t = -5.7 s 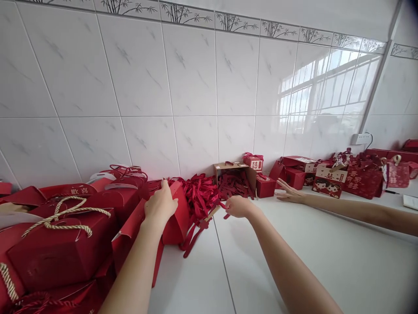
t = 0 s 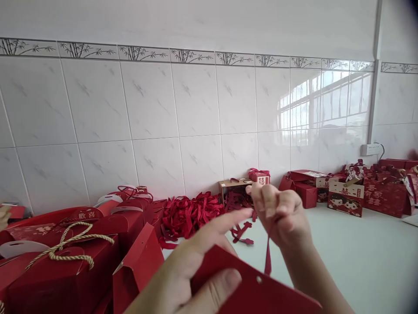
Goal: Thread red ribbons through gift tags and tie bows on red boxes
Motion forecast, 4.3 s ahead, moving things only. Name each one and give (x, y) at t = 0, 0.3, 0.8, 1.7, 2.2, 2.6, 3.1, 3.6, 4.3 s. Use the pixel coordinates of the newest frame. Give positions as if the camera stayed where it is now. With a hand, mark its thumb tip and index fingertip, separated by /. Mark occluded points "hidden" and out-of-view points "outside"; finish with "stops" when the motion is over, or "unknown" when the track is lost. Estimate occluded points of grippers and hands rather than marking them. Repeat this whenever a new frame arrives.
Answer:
red folded gift box: hidden (187, 246) (218, 238) (244, 224) (237, 239) (234, 234) (246, 229) (234, 227) (245, 223)
red ribbon: (268, 256) (331, 263) (225, 248) (218, 242) (188, 233) (198, 227) (211, 236) (229, 264) (247, 296)
right hand: (292, 231)/(291, 217) (346, 238)/(338, 219) (233, 228)/(237, 229) (235, 237)/(262, 226) (227, 246)/(249, 231) (224, 261)/(244, 240) (229, 242)/(251, 231) (239, 251)/(250, 234) (261, 274)/(254, 258)

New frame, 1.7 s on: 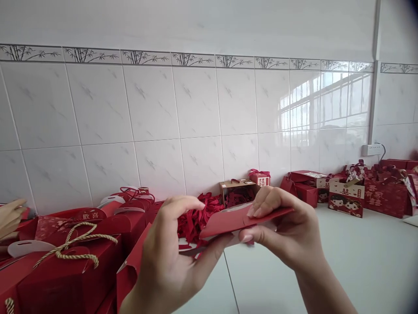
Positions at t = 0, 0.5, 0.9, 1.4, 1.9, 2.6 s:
red folded gift box: (243, 222) (237, 237) (233, 232) (245, 227) (233, 225) (244, 221)
red ribbon: (219, 240) (190, 231) (200, 226) (212, 235) (229, 260) (246, 289)
left hand: (223, 229)/(204, 206) (181, 217)/(167, 210) (192, 216)/(206, 207) (222, 229)/(236, 222) (223, 253)/(236, 243) (233, 254)/(252, 277)
right hand: (235, 235)/(260, 225) (227, 244)/(249, 230) (224, 258)/(244, 238) (230, 240)/(250, 230) (238, 248)/(249, 232) (258, 268)/(253, 254)

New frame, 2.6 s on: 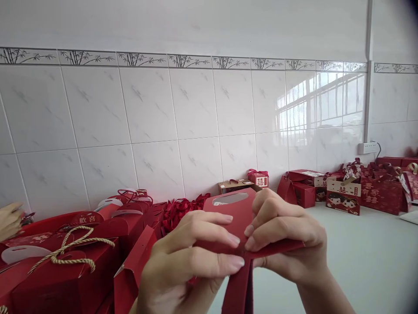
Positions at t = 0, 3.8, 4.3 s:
red folded gift box: (236, 222) (306, 205) (306, 205)
red folded gift box: (133, 269) hidden (217, 263)
right hand: (251, 269)/(247, 255) (258, 193)/(246, 192) (206, 215)/(204, 213)

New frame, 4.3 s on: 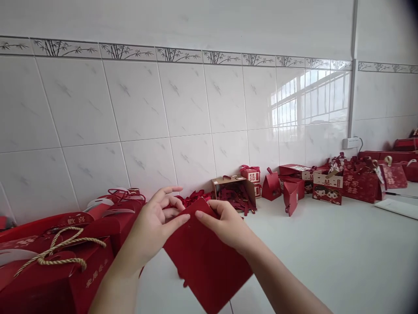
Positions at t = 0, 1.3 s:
left hand: (191, 210)/(182, 190) (193, 199)/(193, 207)
right hand: (195, 211)/(195, 210) (213, 194)/(218, 197)

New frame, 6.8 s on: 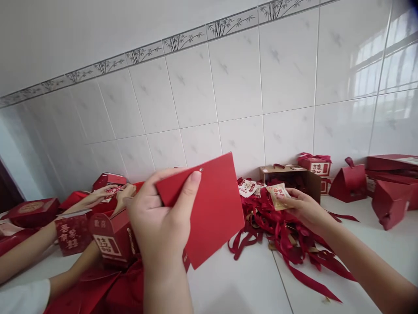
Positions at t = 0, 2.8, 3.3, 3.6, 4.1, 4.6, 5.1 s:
red folded gift box: (206, 208) hidden (250, 234) (302, 263) (306, 269) (321, 275) (317, 269)
cream printed snack packet: (279, 196) (312, 200) (319, 195) (338, 198) (340, 201) stops
right hand: (277, 197)/(278, 192) (328, 180)/(321, 178) (358, 183)/(354, 173) (367, 179)/(358, 172) (373, 182)/(368, 182) (374, 184)/(377, 186) (369, 185)/(374, 192)

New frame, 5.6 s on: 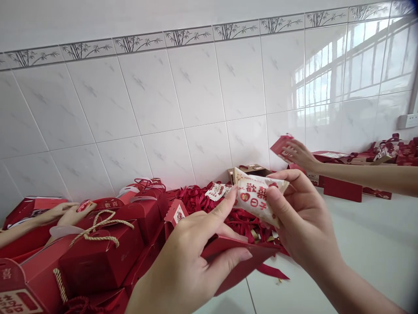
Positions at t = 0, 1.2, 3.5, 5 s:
red folded gift box: (236, 260) (214, 245) hidden hidden
cream printed snack packet: (258, 197) (238, 200) hidden hidden
left hand: (245, 251)/(241, 192) (221, 220)/(223, 180) unknown
right hand: (268, 187)/(271, 181) (241, 194)/(248, 191) (247, 212)/(249, 210) (228, 189)/(231, 187)

